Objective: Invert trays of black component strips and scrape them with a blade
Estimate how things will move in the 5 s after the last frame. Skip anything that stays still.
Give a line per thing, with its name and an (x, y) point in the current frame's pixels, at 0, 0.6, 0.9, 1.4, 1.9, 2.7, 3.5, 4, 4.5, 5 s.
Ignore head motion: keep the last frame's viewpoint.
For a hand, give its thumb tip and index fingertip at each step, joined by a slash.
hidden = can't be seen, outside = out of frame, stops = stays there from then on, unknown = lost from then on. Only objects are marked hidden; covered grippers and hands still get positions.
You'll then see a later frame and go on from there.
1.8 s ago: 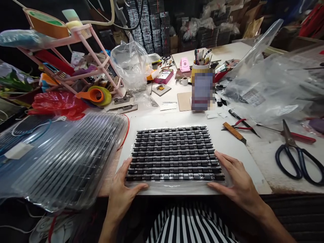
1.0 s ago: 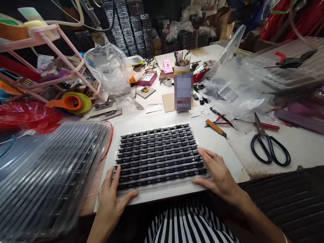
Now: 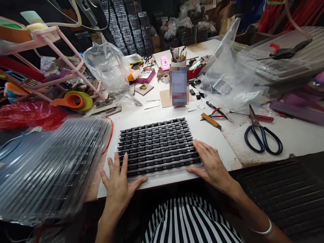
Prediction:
orange-handled scraper blade: (211, 121) (211, 121) (211, 121) (207, 119) (190, 127) (187, 130) (190, 131) (194, 124) (199, 119) (199, 118)
left hand: (144, 173)/(126, 153) (178, 167)/(172, 150) (178, 167)/(177, 150) (193, 165)/(190, 150) (195, 164)/(193, 149) (195, 164)/(193, 149) (195, 163)/(192, 149) (192, 164)/(187, 147) (184, 169)/(175, 144) (156, 172)/(141, 150)
right hand: (189, 166)/(194, 141) (190, 167)/(195, 141) (193, 166)/(192, 146) (210, 122)/(208, 119) (187, 129)/(185, 118) (180, 136)/(181, 125) (187, 130)/(182, 122) (193, 121)/(189, 113) (197, 114)/(195, 108) (197, 114)/(197, 107)

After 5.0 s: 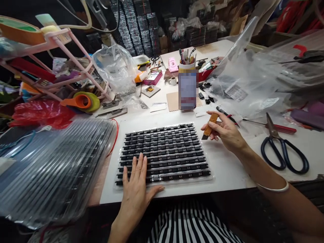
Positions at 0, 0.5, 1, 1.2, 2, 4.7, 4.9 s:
tray of black component strips: (163, 154) (161, 157) (158, 161) (156, 162) (158, 161) (158, 165) (158, 165)
orange-handled scraper blade: (210, 126) (213, 125) (215, 124) (214, 124) (213, 124) (214, 125) (219, 128)
clear ribbed plastic tray: (68, 165) (68, 165) (68, 165) (68, 165) (68, 165) hidden (164, 153)
left hand: (161, 182)/(146, 158) (140, 186)/(119, 165) (139, 187)/(117, 166) (138, 185)/(113, 167) (139, 185)/(118, 167) unknown
right hand: (209, 122)/(207, 114) (207, 122)/(209, 113) (206, 122)/(211, 113) (206, 123)/(211, 114) (206, 123)/(210, 114) (216, 125)/(212, 118) (201, 149)/(198, 134)

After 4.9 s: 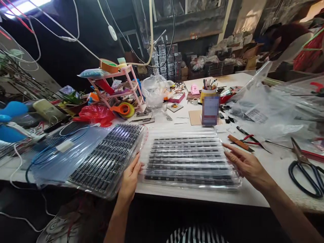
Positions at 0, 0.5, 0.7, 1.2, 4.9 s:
left hand: (142, 161)/(141, 153) (148, 156)/(150, 149) (151, 155)/(153, 147) (152, 154)/(153, 146) (116, 185)/(109, 173)
right hand: (226, 153)/(221, 143) (224, 157)/(224, 148) (222, 156)/(221, 148) (226, 158)/(217, 149) unknown

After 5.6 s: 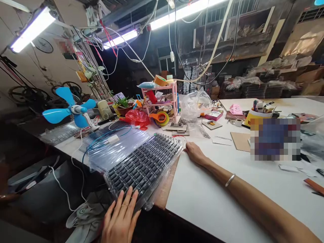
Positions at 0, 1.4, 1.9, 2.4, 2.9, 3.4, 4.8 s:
tray of black component strips: (144, 165) (258, 229) outside (252, 189) (239, 199) (240, 197) (242, 193)
clear ribbed plastic tray: hidden hidden hidden (253, 183) (240, 197) (241, 194) hidden
left hand: (136, 208)/(138, 192) (189, 216)/(198, 201) (182, 211)/(194, 197) (182, 173)/(181, 170) (192, 175)/(188, 166) (188, 180)/(187, 172) (247, 165)/(244, 166)
right hand: (183, 150)/(185, 149) outside outside outside (309, 211)/(303, 206) (309, 213)/(300, 199) unknown

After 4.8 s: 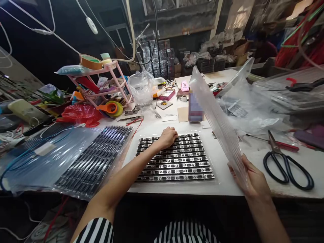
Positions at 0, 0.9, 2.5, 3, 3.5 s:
clear ribbed plastic tray: hidden (210, 125) hidden (209, 130) (179, 150)
left hand: (179, 135)/(178, 136) (187, 134)/(185, 131) unknown

